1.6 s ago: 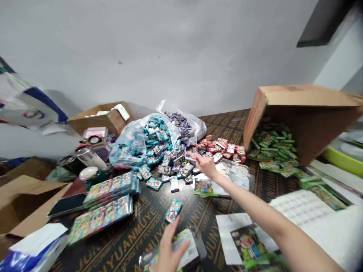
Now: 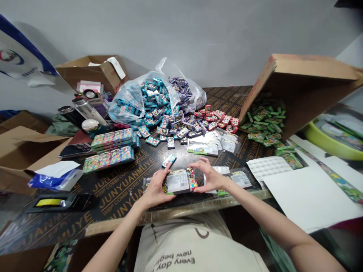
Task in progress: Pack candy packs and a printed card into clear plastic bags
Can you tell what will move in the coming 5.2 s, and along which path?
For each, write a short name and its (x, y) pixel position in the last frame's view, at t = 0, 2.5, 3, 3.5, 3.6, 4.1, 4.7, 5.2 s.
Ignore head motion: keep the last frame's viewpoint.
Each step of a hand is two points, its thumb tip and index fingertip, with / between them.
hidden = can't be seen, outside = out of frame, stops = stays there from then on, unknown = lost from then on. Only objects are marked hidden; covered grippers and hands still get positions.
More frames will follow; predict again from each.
clear plastic bag with printed card: (171, 182) hidden (176, 179) (163, 186) (163, 186) (170, 181) (172, 173) (186, 182)
green candy pack: hidden hidden (253, 133) (196, 183) (195, 185) (195, 177) (183, 159) hidden
right hand: (196, 190)/(190, 165) (242, 124)/(239, 122) (248, 138)/(252, 127) (200, 171)/(196, 164) (199, 180)/(196, 164) (195, 187)/(193, 165) (191, 168)/(198, 150) (193, 156)/(198, 149)

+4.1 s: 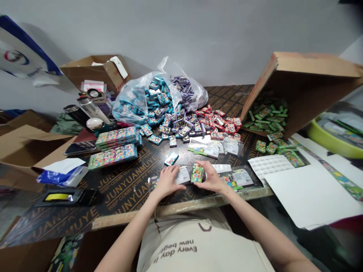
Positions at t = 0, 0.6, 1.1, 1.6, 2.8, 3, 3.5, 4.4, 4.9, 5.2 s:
clear plastic bag with printed card: (173, 178) (175, 169) (189, 178) (191, 177) (193, 178) (193, 178) (193, 178) (192, 181) (170, 181) (166, 186)
green candy pack: (197, 174) (186, 156) hidden hidden hidden hidden hidden hidden hidden hidden
left hand: (185, 185)/(182, 168) (183, 175)/(174, 156) (178, 162)/(181, 163) (184, 161)/(184, 162) (190, 164)/(191, 165) (190, 164)/(191, 165) (190, 164)/(189, 166) (189, 167)/(187, 168) (163, 170)/(159, 170) (179, 193)/(184, 177)
right hand: (197, 183)/(195, 162) (194, 164)/(200, 148) (195, 153)/(200, 146) (196, 158)/(194, 158) (216, 166)/(216, 166) (217, 166)/(216, 167) (220, 160)/(219, 161) (190, 162)/(185, 152) (221, 158)/(221, 156) (219, 166)/(219, 166)

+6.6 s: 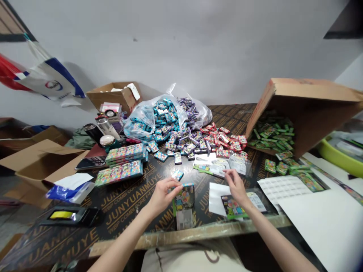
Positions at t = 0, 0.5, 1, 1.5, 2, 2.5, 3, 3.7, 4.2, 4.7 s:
clear plastic bag with printed card: (184, 206) (183, 206) (182, 207) (184, 206) (181, 209) (180, 207) (125, 169) (121, 168) stops
clear plastic bag with printed card: (210, 167) (210, 167) (210, 167) (210, 167) (210, 167) (210, 167) (209, 167) (196, 171) (181, 207) (183, 207)
left hand: (181, 187)/(183, 189) (180, 188)/(180, 189) (179, 192)/(182, 192) (179, 194)/(185, 193) (177, 194)/(180, 194) (182, 193)/(179, 187) (132, 178)/(131, 168) (172, 181)/(162, 167) (182, 195)/(191, 191) (187, 203)/(193, 194)
right hand: (226, 176)/(225, 177) (192, 185)/(199, 177) (193, 187)/(199, 178) (195, 176)/(198, 176) (181, 190)/(177, 180) (179, 189)/(180, 176) (205, 176)/(206, 165) (203, 179)/(197, 172) (192, 187)/(195, 179) (191, 201)/(188, 187)

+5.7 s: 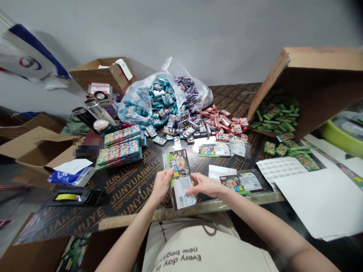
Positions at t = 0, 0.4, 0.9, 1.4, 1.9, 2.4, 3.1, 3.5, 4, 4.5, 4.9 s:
clear plastic bag with printed card: (181, 178) (188, 177) (190, 185) (194, 184) (194, 188) (192, 186) (162, 190) (160, 190) (164, 189) (167, 185) (165, 179)
teal candy pack: (175, 160) (175, 160) (175, 160) (175, 160) (175, 160) (175, 160) (173, 161) (179, 168) (192, 178) (189, 182) hidden
left hand: (176, 171)/(179, 178) (185, 178)/(185, 170) (178, 167)/(186, 167) (186, 173)/(188, 169) (191, 174)/(190, 174) (185, 179)/(187, 180) (147, 187)/(143, 181) (174, 172)/(168, 165) (174, 197)/(176, 174) (173, 195)/(171, 167) (169, 190)/(167, 165)
right hand: (188, 187)/(182, 179) (193, 172)/(192, 167) (202, 161)/(195, 164) (198, 166)/(198, 165) (199, 171)/(197, 172) (204, 182)/(201, 168) (182, 165)/(171, 155) (183, 179)/(179, 165) (195, 190)/(190, 169) (192, 192)/(188, 167) (180, 159)/(179, 149)

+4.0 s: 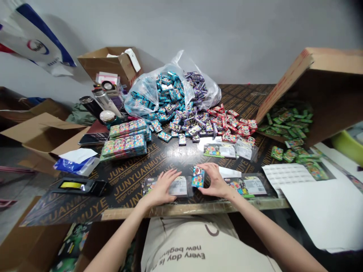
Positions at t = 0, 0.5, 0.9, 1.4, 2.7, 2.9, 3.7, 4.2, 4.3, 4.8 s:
clear plastic bag with printed card: (169, 186) (172, 182) (170, 176) (168, 176) (177, 174) (176, 176) (171, 180) (179, 178) (180, 173) (182, 174)
purple candy pack: (182, 140) (182, 140) (182, 140) (182, 152) hidden hidden hidden hidden hidden hidden
red candy pack: hidden hidden hidden hidden hidden (230, 135) (198, 171) (199, 176) (196, 167) hidden
left hand: (178, 195)/(182, 172) (177, 192)/(177, 164) (173, 187)/(173, 162) (174, 161)/(172, 156) (182, 181)/(179, 157) (180, 183)/(181, 162) (190, 173)/(187, 165) (182, 189)/(181, 163) (182, 184)/(179, 160) (183, 180)/(184, 163)
right hand: (200, 189)/(196, 168) (197, 191)/(195, 166) (186, 156)/(186, 146) (186, 152)/(183, 152) (201, 165)/(201, 150) (226, 141)/(227, 130) (198, 182)/(196, 161) (198, 188)/(195, 163) (196, 184)/(197, 161) (270, 147)/(281, 141)

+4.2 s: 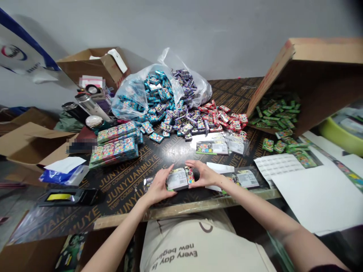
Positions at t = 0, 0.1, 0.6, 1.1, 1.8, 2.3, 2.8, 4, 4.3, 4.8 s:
clear plastic bag with printed card: (170, 180) (171, 175) (174, 175) (166, 179) (171, 180) (182, 176) (188, 180) (195, 184) (196, 184) (197, 181)
red candy pack: (190, 176) (187, 167) hidden hidden hidden hidden hidden hidden hidden hidden
green candy pack: (279, 147) (279, 147) (278, 141) (206, 169) (197, 168) (186, 157) hidden hidden hidden hidden
left hand: (174, 191)/(172, 165) (174, 186)/(169, 161) (176, 181)/(176, 164) (193, 169)/(195, 167) (179, 189)/(177, 162) (181, 168)/(174, 157) (177, 163)/(178, 159) (188, 167)/(188, 167) (191, 169)/(195, 166) (191, 167)/(196, 165)
right hand: (190, 188)/(185, 164) (187, 184)/(187, 161) (260, 140)/(269, 134) (215, 170)/(208, 152) (198, 179)/(197, 159) (195, 154)/(200, 145) (195, 158)/(196, 151) (199, 162)/(197, 163) (204, 168)/(199, 164) (227, 166)/(227, 166)

